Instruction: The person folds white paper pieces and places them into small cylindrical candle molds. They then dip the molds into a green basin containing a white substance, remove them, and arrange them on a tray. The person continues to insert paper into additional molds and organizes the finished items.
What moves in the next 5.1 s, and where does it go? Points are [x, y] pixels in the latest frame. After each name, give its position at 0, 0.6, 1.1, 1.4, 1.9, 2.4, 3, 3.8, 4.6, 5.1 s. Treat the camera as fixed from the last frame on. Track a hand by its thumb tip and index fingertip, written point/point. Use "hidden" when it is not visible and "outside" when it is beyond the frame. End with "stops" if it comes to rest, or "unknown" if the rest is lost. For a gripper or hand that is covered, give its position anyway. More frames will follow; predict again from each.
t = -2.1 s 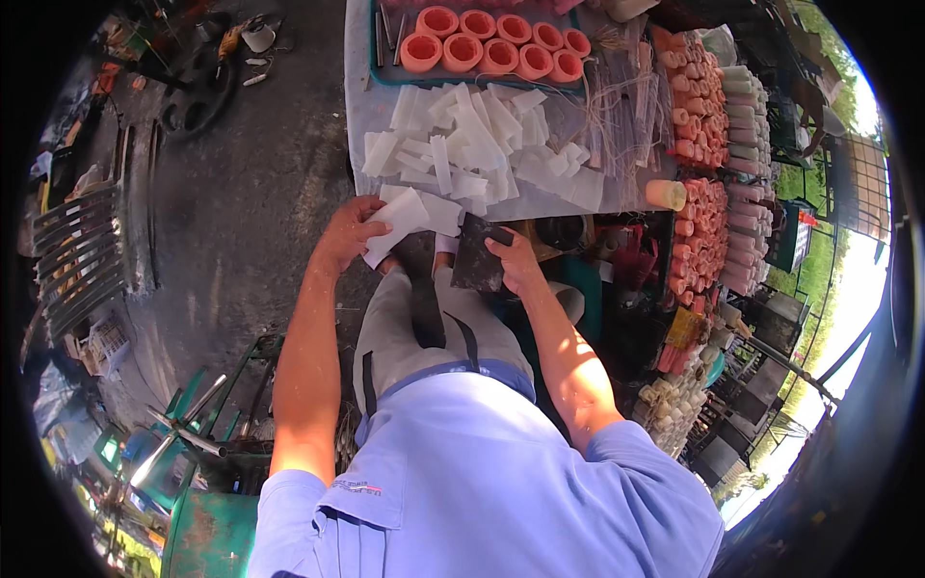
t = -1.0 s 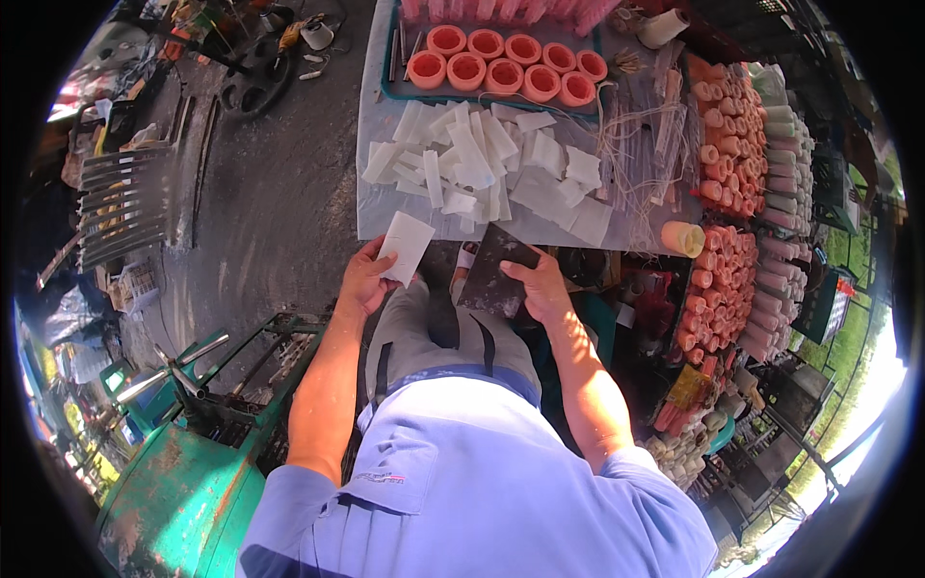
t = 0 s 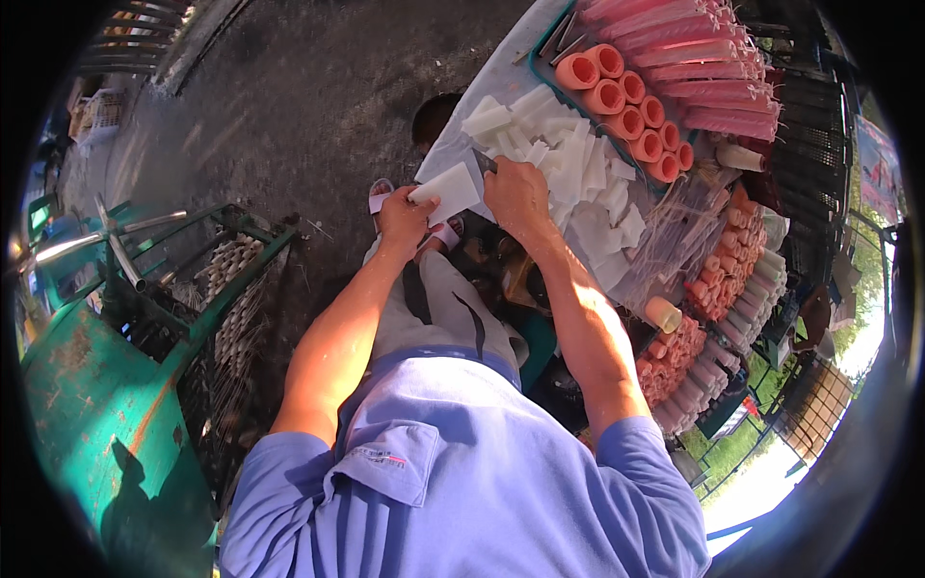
dark metal scraper blade: [483, 160] [468, 163] [471, 170] [465, 170] [463, 175] [465, 214] [466, 254] [489, 229] [509, 245] [468, 213]
small white wax sheet: hidden hidden hidden hidden hidden hidden [605, 196] [605, 196] [576, 177] [544, 158]
left hand: [437, 197]/[428, 190] [446, 197]/[438, 192] [450, 193]/[443, 198] [449, 196]/[444, 199] [447, 203]/[444, 198] [446, 201]/[438, 196] [436, 183]/[429, 162] [486, 209]/[496, 160] [591, 195]/[614, 185] [547, 180]/[551, 138]
right hand: [491, 175]/[495, 178] [475, 174]/[483, 175] [475, 183]/[484, 186] [470, 180]/[479, 179] [467, 184]/[476, 186] [452, 209]/[460, 203] [486, 251]/[488, 247] [481, 218]/[483, 207] [524, 255]/[521, 245] [462, 225]/[470, 228]

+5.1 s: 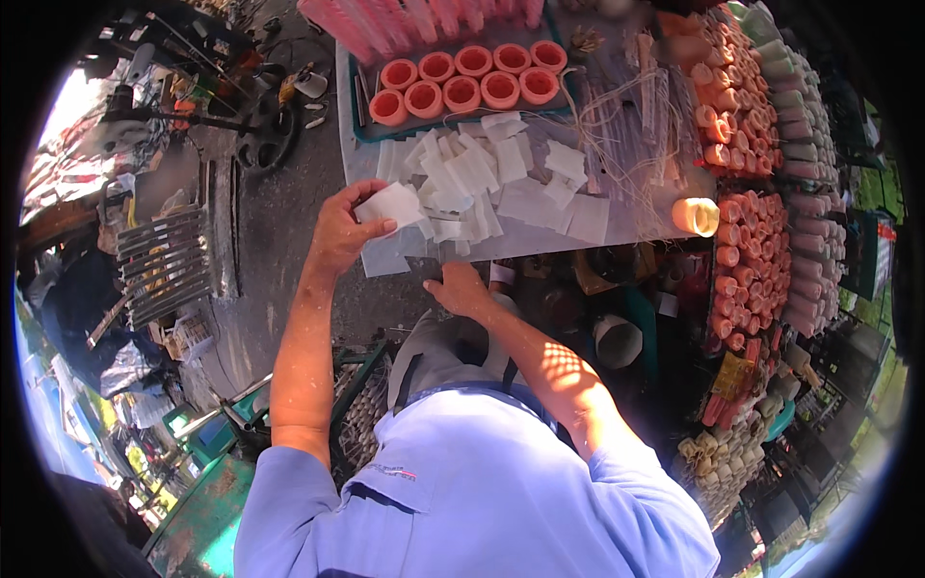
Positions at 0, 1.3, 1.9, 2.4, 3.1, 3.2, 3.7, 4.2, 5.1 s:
dark metal scraper blade: [429, 269] [400, 239] [398, 246] [399, 248] [408, 253] [407, 270] [423, 238] [425, 202] [446, 212]
small white wax sheet: [390, 208] [411, 254] [409, 253] [406, 253] [402, 239] hidden hidden hidden hidden
small white wax sheet: hidden hidden hidden hidden hidden hidden [504, 129] [504, 129] [422, 203]
left hand: [395, 225]/[390, 186] [408, 258]/[399, 255] [402, 254]/[399, 245] [399, 256]/[399, 247] [397, 249]/[397, 234] [389, 255]/[392, 240] [367, 268]/[364, 254] [403, 202]/[403, 175] [558, 157]/[560, 143]
right hand: [426, 283]/[444, 277] [412, 252]/[423, 251] [411, 260]/[420, 254] [407, 257]/[421, 257] [420, 285]/[422, 270] [420, 298]/[418, 278] [409, 266]/[403, 235] [451, 226]/[427, 196] [443, 285]/[446, 280]

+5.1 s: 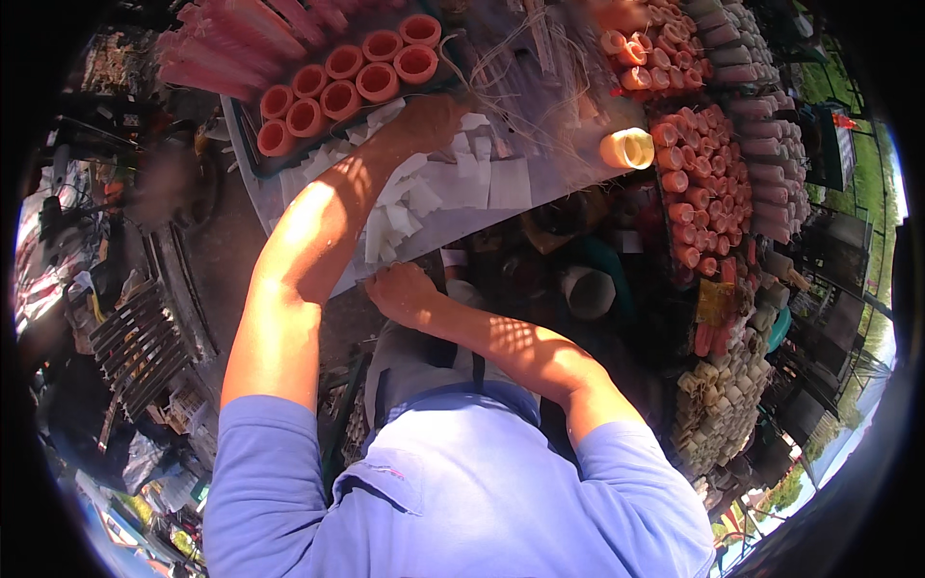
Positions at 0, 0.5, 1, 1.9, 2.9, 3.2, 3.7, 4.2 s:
dark metal scraper blade: [359, 224] [373, 225] [337, 269] [332, 262] [326, 273] [427, 244] [432, 258] [439, 257]
small white wax sheet: [334, 222] [312, 272] [351, 274] [350, 267] [344, 271] hidden hidden hidden
left hand: [460, 130]/[459, 114] [306, 278]/[310, 269] [353, 277]/[368, 286] [355, 273]/[368, 280] [351, 281]/[352, 280] [348, 257]/[321, 264] [366, 251]/[335, 239] [373, 259]/[352, 245]
right hand: [382, 295]/[384, 289] [384, 231]/[391, 217] [357, 281]/[358, 275] [344, 264]/[356, 256] [344, 287]/[345, 279] [429, 237]/[427, 230] [440, 256]/[443, 246] [454, 257]/[449, 246]

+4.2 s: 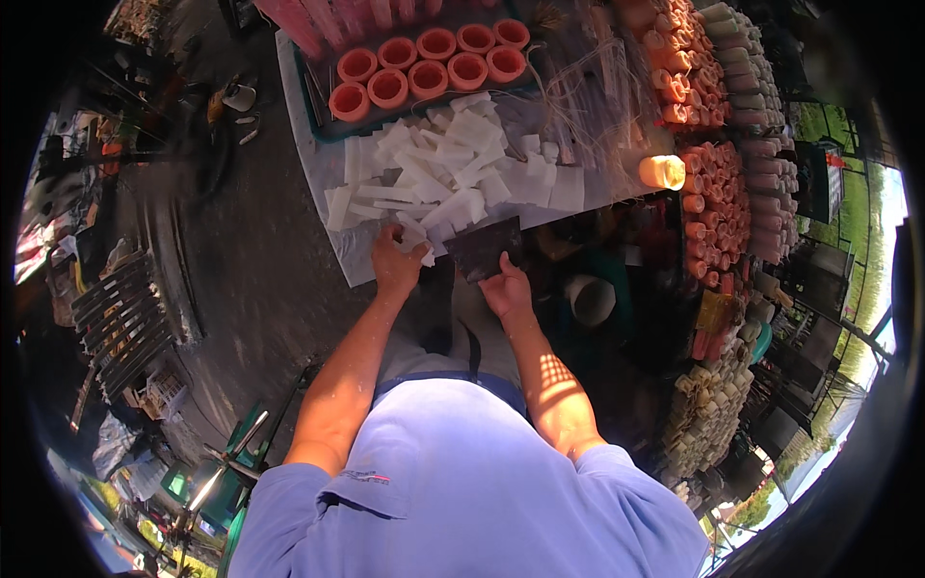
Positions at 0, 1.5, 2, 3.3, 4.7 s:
dark metal scraper blade: [484, 249] [434, 247] [436, 240] hidden hidden
bunch of white wax strips: [431, 173] [441, 172] [443, 177] [615, 282] [656, 485]
left hand: [422, 243]/[398, 227] [451, 177]/[445, 129] [468, 200]/[466, 162] [631, 312]/[667, 285] [652, 499]/[664, 499]
right hand: [501, 250]/[494, 239] [470, 222]/[464, 212] [479, 212]/[464, 191] [613, 303]/[607, 274] [645, 501]/[655, 490]

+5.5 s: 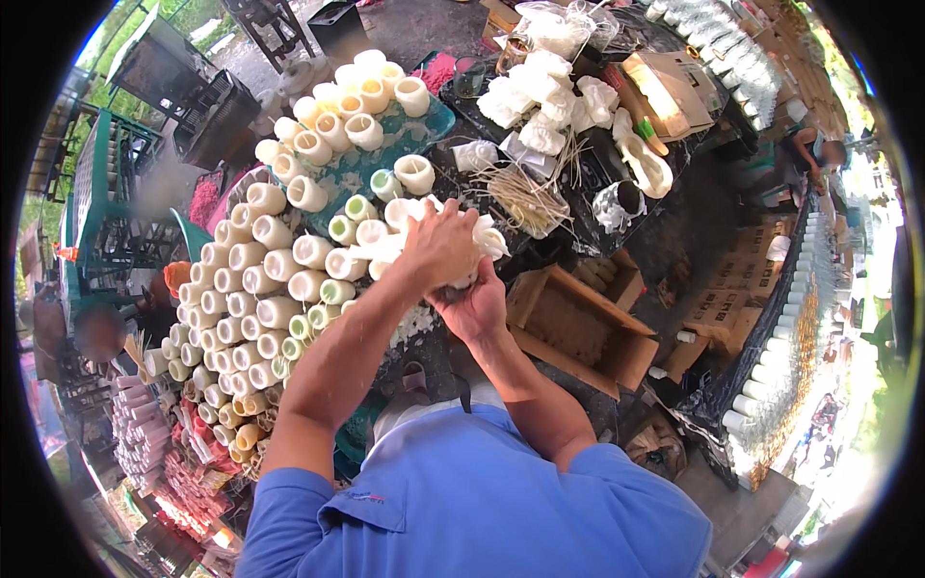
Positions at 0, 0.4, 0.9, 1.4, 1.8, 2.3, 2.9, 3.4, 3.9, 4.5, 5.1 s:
dark metal scraper blade: [454, 292] [454, 232] [522, 172] [512, 176] [519, 187] [519, 187] [519, 187] [519, 187] [519, 187] hidden hidden
bunch of white wax strips: [431, 238] [476, 201] [465, 187] stops
left hand: [472, 251]/[468, 222] [497, 184]/[485, 158] [354, 296]/[335, 271] [367, 411]/[349, 403] [370, 414]/[352, 406] [358, 413]/[322, 393] [358, 412]/[321, 398] [356, 422]/[323, 417] [359, 437]/[330, 435] [341, 458]/[317, 455] [336, 474]/[316, 472]
right hand: [489, 257]/[454, 239] [484, 226]/[461, 211] [536, 189]/[537, 175] [512, 185]/[524, 189] [375, 322]/[358, 285] [379, 321]/[358, 290] [393, 324]/[364, 291] [366, 321]/[346, 292] [283, 294]/[271, 258] [262, 314]/[252, 286] [252, 328]/[242, 311]

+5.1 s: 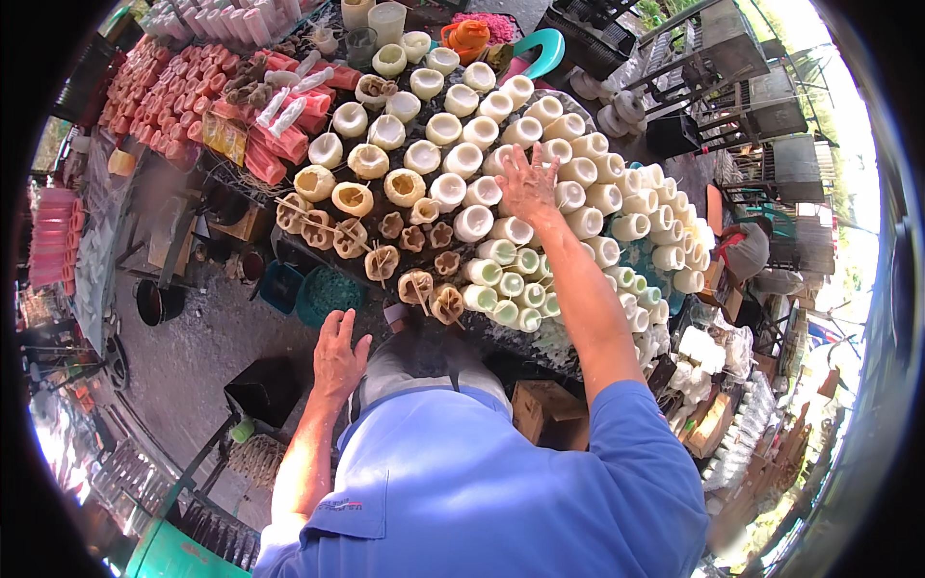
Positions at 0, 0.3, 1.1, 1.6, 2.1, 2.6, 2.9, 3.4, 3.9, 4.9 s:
white cylindrical candle mold: [447, 191] [447, 191] [442, 191] [465, 161] [342, 278] [332, 355] [323, 329] [333, 294] [322, 293] [322, 293]
pair of white cylindrical candle molds: [478, 208] [478, 208] [474, 207] [481, 205] [486, 203] [319, 296] [307, 310] [339, 283] stops
left hand: [366, 340]/[350, 311] [365, 338]/[349, 310] [450, 208]/[444, 175] [469, 186]/[454, 165] [348, 306]/[302, 271] [334, 363]/[311, 344] [330, 335]/[311, 320] [340, 300]/[330, 288] [324, 330]/[310, 319] [331, 319]/[326, 308]
right hand: [495, 181]/[506, 161] [473, 233]/[478, 198] [460, 226]/[488, 179] [467, 203]/[471, 165] [482, 194]/[490, 160] [340, 303]/[307, 272] [317, 315]/[303, 297] [348, 287]/[335, 277] [335, 333]/[330, 317] [346, 308]/[348, 296]

